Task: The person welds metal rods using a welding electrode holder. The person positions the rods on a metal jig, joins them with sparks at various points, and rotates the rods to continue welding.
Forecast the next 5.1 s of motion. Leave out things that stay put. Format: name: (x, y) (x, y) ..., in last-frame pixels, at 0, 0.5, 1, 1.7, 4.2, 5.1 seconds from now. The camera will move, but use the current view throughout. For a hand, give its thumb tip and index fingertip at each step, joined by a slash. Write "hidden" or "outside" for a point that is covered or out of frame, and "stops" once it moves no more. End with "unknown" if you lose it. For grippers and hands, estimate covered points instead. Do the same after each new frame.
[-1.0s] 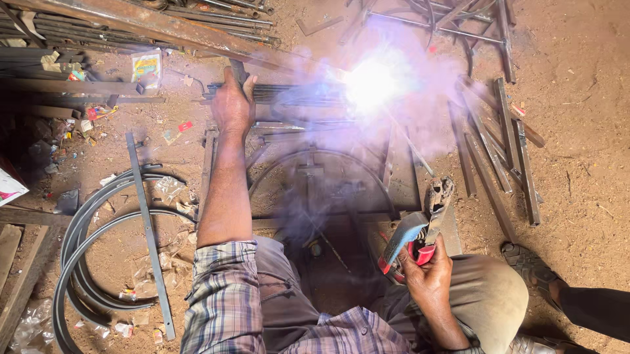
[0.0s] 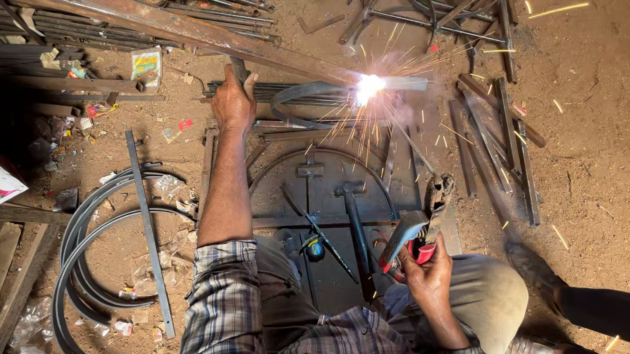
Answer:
red and blue welding electrode holder: (421, 232) (441, 241) (479, 234) (466, 228) (486, 236) (487, 229)
metal bar frame with curved strip: (239, 67) (246, 71) (255, 78) (254, 75) (304, 155) (300, 163)
left hand: (255, 75)/(234, 73) (260, 82)/(238, 75) (267, 83)/(247, 76) (266, 81)/(252, 82) (296, 165)/(287, 134) (266, 213)/(262, 213)
right hand: (402, 248)/(414, 238) (418, 248)/(434, 237) (443, 239)/(458, 236) (437, 237)/(449, 236) (464, 238)/(483, 231) (458, 240)/(480, 232)

